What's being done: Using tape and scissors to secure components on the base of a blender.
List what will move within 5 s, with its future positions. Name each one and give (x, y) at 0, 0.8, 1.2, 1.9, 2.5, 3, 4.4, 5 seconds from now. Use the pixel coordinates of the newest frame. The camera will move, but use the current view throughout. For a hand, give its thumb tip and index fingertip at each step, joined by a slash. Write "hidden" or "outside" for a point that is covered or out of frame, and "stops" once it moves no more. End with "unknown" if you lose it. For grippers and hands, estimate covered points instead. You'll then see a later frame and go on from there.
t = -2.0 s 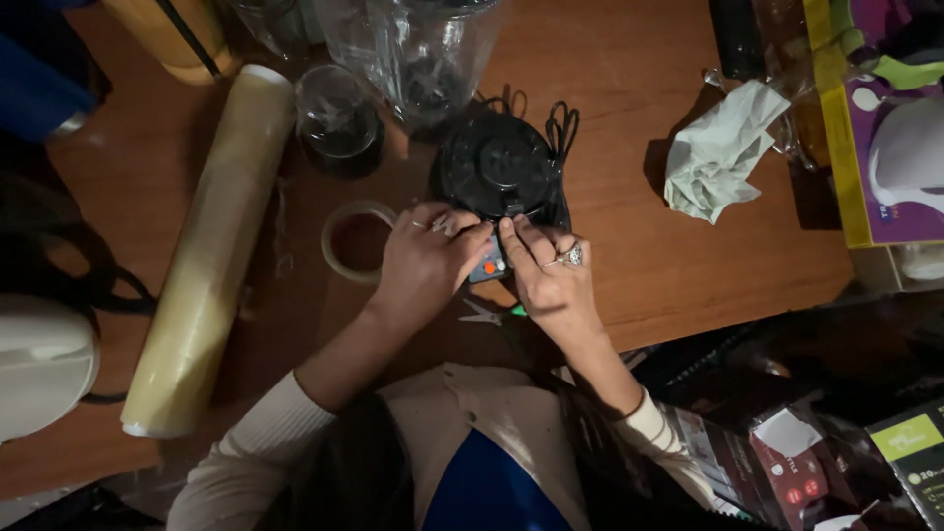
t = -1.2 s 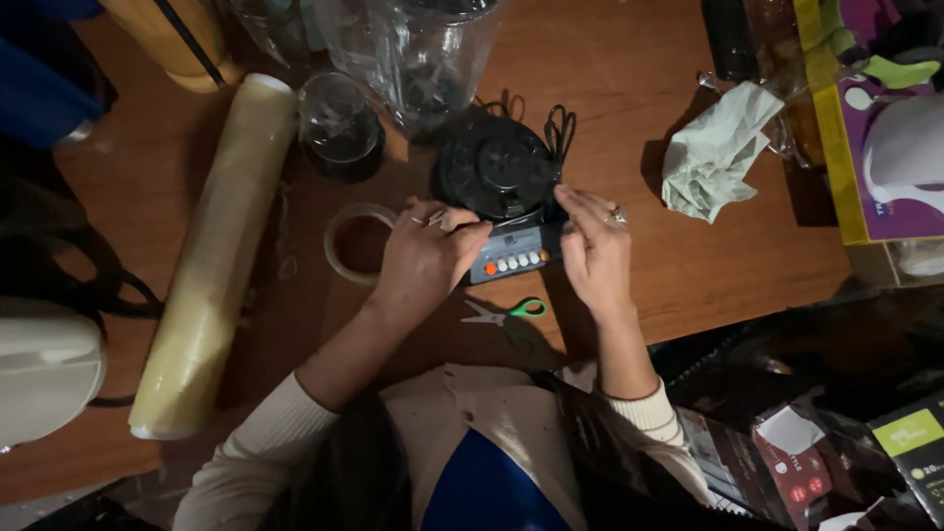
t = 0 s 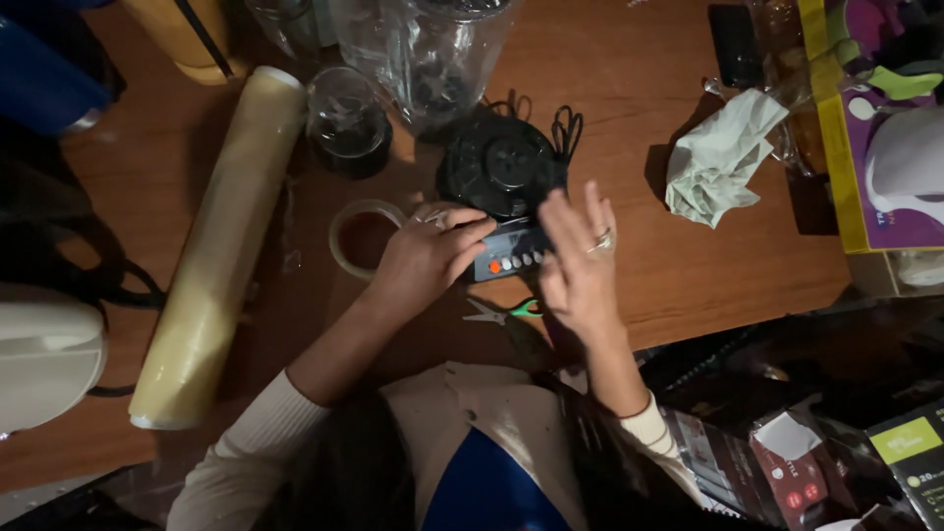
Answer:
roll of clear packing tape: (366, 239) (366, 239) (366, 239) (366, 239) (366, 239) (366, 239) (359, 246) (388, 264)
black power cord with plug: (549, 195) (552, 195) (540, 205) (536, 194) (532, 195) (518, 194) (498, 202) (526, 202)
left hand: (482, 242)/(495, 225) (483, 209)/(498, 194) (473, 188)/(489, 169) (469, 209)/(475, 196) (459, 220)/(465, 195) (457, 243)/(462, 219) (410, 293)/(349, 195) (418, 313)/(365, 210)
right hand: (545, 254)/(541, 205) (535, 248)/(526, 207) (545, 243)/(536, 211) (538, 236)/(530, 198) (541, 240)/(536, 195) (521, 227)/(513, 194) (514, 227)/(491, 203) (485, 291)/(499, 250)

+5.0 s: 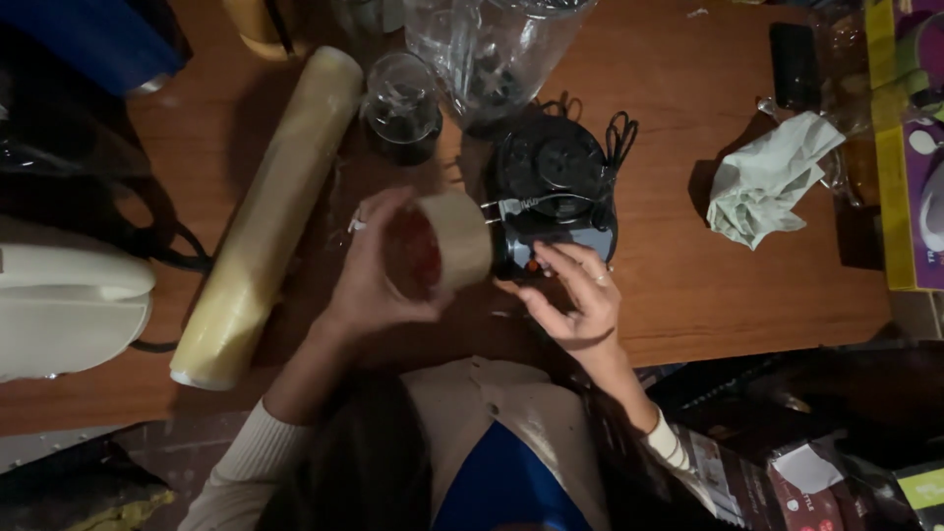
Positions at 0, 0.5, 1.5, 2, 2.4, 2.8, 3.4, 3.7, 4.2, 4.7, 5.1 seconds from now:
roll of clear packing tape: (435, 246) (474, 270) (504, 275) (528, 278) (514, 272) (513, 278) (514, 278) (514, 273) (520, 286) (531, 301) (536, 299)
left hand: (453, 300)/(413, 192) (479, 326)/(452, 215) (503, 314)/(516, 272) (499, 333)/(487, 240) (505, 310)/(489, 244) (490, 317)/(487, 254) (494, 318)/(481, 255) (500, 318)/(481, 251) (535, 340)/(519, 259) (536, 339)/(542, 290) (534, 345)/(541, 303)
right hand: (523, 284)/(542, 244) (494, 315)/(525, 251) (506, 336)/(532, 257) (556, 304)/(573, 267) (553, 286)/(554, 264) (535, 298)/(529, 289) (549, 296)/(555, 283) (552, 286)/(568, 281) (553, 292)/(553, 279) (558, 274)/(561, 258) (551, 271)/(555, 255)

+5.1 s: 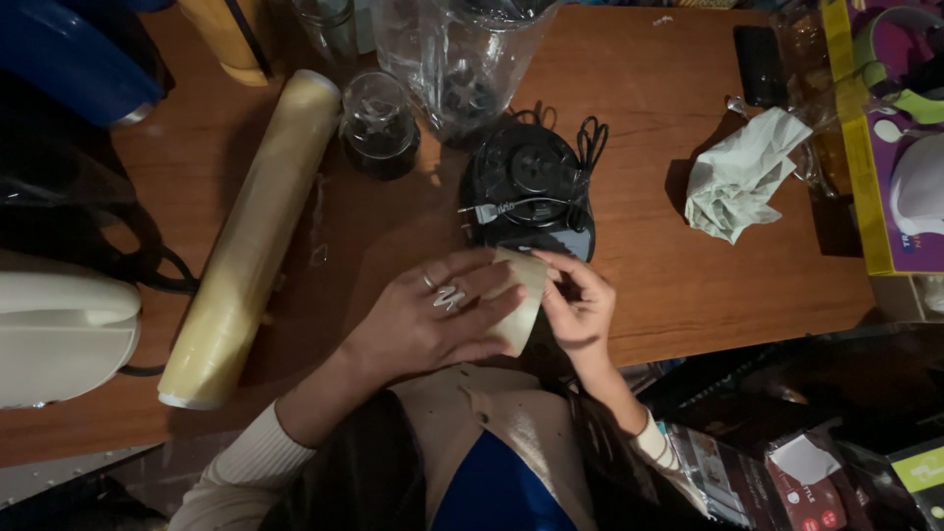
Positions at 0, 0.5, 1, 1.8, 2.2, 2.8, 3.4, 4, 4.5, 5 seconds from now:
roll of clear packing tape: (516, 299) (521, 295) (525, 290) (492, 286) (488, 279) (480, 280) (484, 284) (483, 308) (478, 295) (479, 303)
left hand: (513, 342)/(518, 301) (521, 333)/(520, 314) (506, 334)/(512, 303) (511, 351)/(484, 242) (501, 328)/(470, 231) (483, 297)/(463, 230) (470, 280)/(457, 234) (481, 363)/(482, 271) (460, 332)/(459, 259) (483, 361)/(473, 265)
right hand: (532, 273)/(535, 256) (537, 271)/(539, 255) (545, 271)/(549, 257) (519, 279)/(512, 262) (479, 339)/(509, 296) (517, 308)/(507, 300) (498, 334)/(506, 310) (498, 363)/(500, 323) (503, 343)/(521, 325) (510, 337)/(515, 328)

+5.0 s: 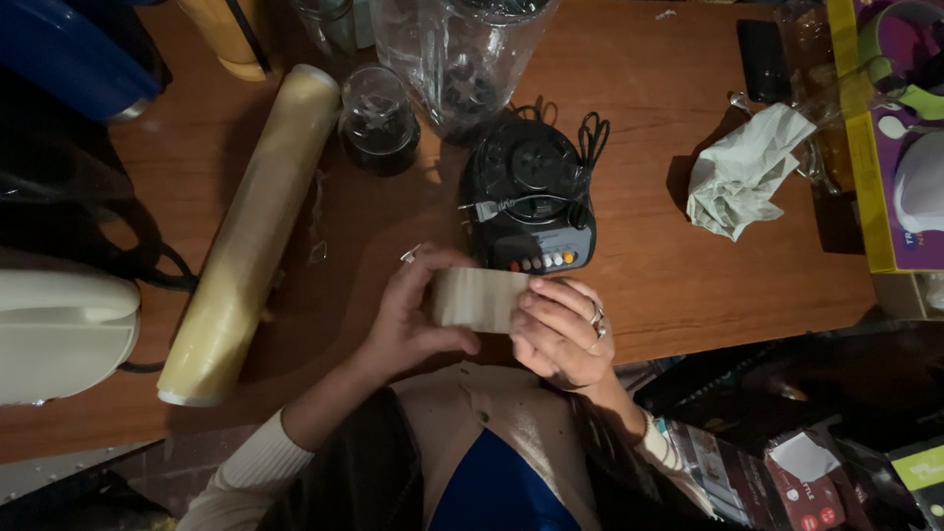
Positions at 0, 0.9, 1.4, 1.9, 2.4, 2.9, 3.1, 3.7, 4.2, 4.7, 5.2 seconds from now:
left hand: (485, 359)/(475, 263) (494, 362)/(477, 285) (499, 352)/(491, 276) (490, 353)/(489, 286) (483, 347)/(475, 285) (479, 356)/(481, 292) (481, 349)/(481, 284) (480, 356)/(473, 288) (477, 353)/(467, 285) (478, 362)/(465, 290) (468, 356)/(451, 287)
right hand: (512, 335)/(517, 326) (526, 313)/(528, 317) (513, 322)/(516, 305) (502, 334)/(512, 283) (512, 321)/(518, 329) (495, 336)/(494, 286) (502, 330)/(497, 308) (507, 340)/(515, 276) (507, 329)/(519, 307) (517, 333)/(518, 285) (520, 313)/(523, 310)

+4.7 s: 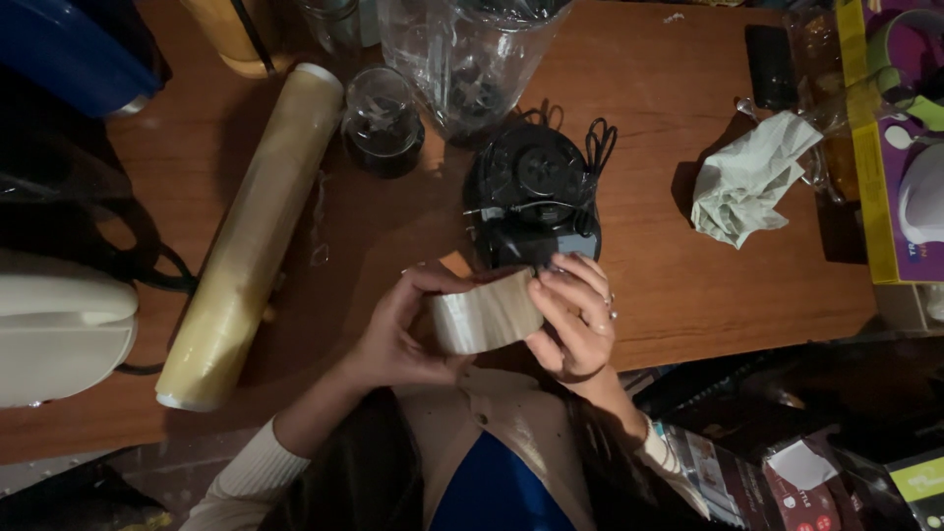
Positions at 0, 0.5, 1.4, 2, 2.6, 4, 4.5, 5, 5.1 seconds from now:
left hand: (484, 364)/(471, 291) (472, 357)/(456, 288) (497, 358)/(494, 293) (488, 359)/(484, 285) (487, 342)/(481, 268) (474, 341)/(484, 276) (470, 345)/(474, 280) (477, 348)/(473, 277) (476, 350)/(474, 279)
right hand: (523, 335)/(524, 287) (525, 314)/(528, 312) (494, 338)/(503, 316) (504, 340)/(511, 272) (521, 305)/(534, 318) (509, 316)/(516, 324) (510, 329)/(511, 294) (520, 327)/(526, 337) (515, 328)/(527, 313)

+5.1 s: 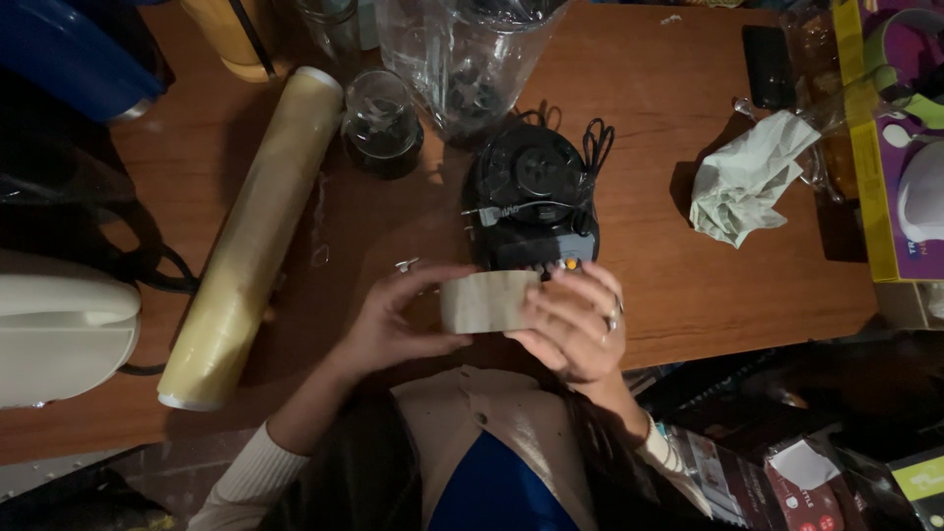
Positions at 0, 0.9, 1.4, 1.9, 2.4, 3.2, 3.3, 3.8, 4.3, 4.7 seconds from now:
roll of clear packing tape: (490, 301) (488, 311) (489, 314) (487, 314) (482, 305) (486, 319) (485, 317) (482, 321) (479, 318) (493, 273)
left hand: (475, 347)/(472, 276) (470, 356)/(471, 285) (472, 360)/(477, 289) (467, 356)/(475, 290) (461, 345)/(473, 288) (466, 354)/(487, 301) (466, 354)/(486, 299) (473, 352)/(494, 304) (466, 350)/(480, 286) (481, 328)/(463, 236)
right hand: (513, 325)/(526, 311) (502, 335)/(502, 340) (508, 344)/(519, 340) (507, 347)/(525, 305) (516, 329)/(520, 299) (506, 335)/(509, 294) (505, 334)/(509, 297) (520, 310)/(516, 321) (527, 317)/(516, 315) (527, 309)/(518, 298)

